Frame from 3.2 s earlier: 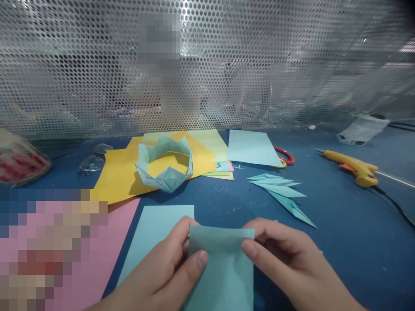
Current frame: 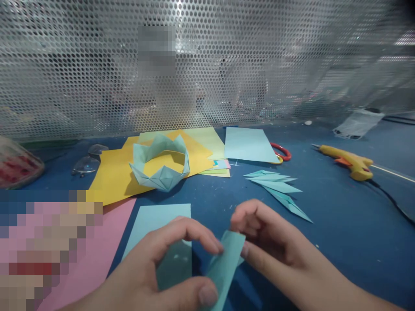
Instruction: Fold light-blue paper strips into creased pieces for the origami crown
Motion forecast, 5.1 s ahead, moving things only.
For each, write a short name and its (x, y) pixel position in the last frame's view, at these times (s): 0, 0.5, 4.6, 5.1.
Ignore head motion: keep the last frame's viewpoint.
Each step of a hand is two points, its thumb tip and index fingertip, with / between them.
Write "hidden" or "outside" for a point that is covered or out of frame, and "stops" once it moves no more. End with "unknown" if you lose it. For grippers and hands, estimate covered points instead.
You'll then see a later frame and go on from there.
light-blue folding paper: (225, 268) (221, 265) (245, 252) (250, 254)
left hand: (225, 290)/(212, 255) (210, 285)/(199, 220) (205, 297)/(217, 247) (201, 290)/(232, 270)
right hand: (223, 238)/(228, 232) (224, 242)/(242, 284) (244, 239)/(229, 239) (248, 240)/(231, 241)

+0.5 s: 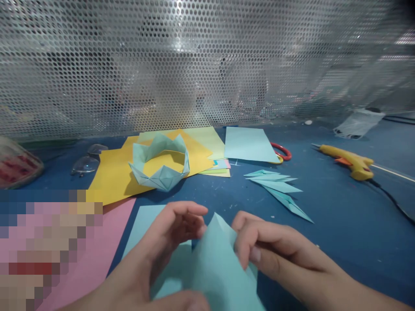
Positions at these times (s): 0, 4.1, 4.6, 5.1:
light-blue folding paper: (222, 266) (246, 252) (251, 254) (240, 248)
left hand: (210, 286)/(199, 220) (205, 298)/(217, 247) (201, 290)/(232, 270) (204, 299)/(239, 278)
right hand: (224, 243)/(242, 285) (245, 239)/(229, 239) (248, 240)/(231, 241) (245, 256)/(230, 232)

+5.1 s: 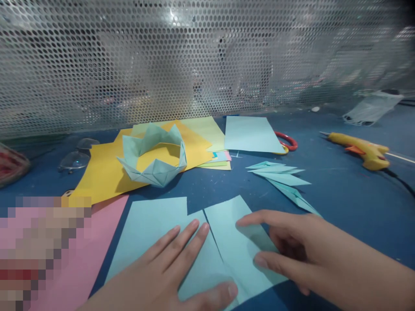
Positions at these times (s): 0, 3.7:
light-blue folding paper: (241, 246) (202, 262)
left hand: (202, 304)/(241, 282) (176, 289)/(193, 212)

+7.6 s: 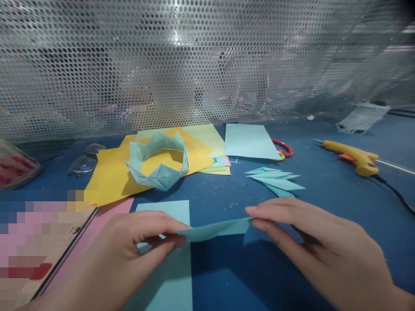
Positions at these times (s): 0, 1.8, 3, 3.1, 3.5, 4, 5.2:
light-blue folding paper: (216, 230) hidden (249, 293) (234, 275) (231, 268) (230, 264) (231, 273)

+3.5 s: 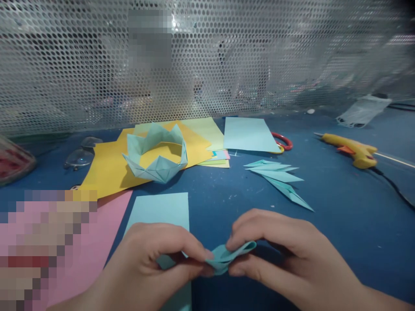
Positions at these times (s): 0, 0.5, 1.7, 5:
light-blue folding paper: (228, 256) (227, 252) (229, 260) (219, 282)
left hand: (213, 262)/(223, 269) (201, 256)/(218, 270) (221, 245)/(204, 245) (227, 264)/(216, 252)
right hand: (220, 258)/(227, 266) (226, 255)/(223, 255) (233, 233)/(239, 269) (242, 260)/(237, 283)

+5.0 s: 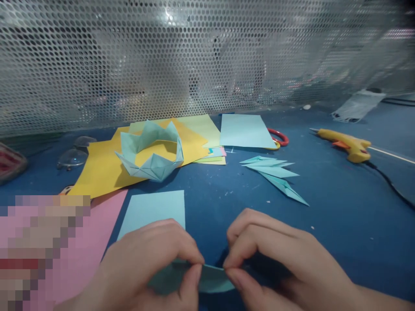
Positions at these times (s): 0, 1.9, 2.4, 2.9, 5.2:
light-blue folding paper: (214, 279) (209, 263) (228, 283) (224, 283) (217, 274)
right hand: (237, 256)/(231, 279) (223, 240)/(224, 236) (210, 254)/(229, 262) (211, 273)/(208, 270) (211, 237)/(216, 238)

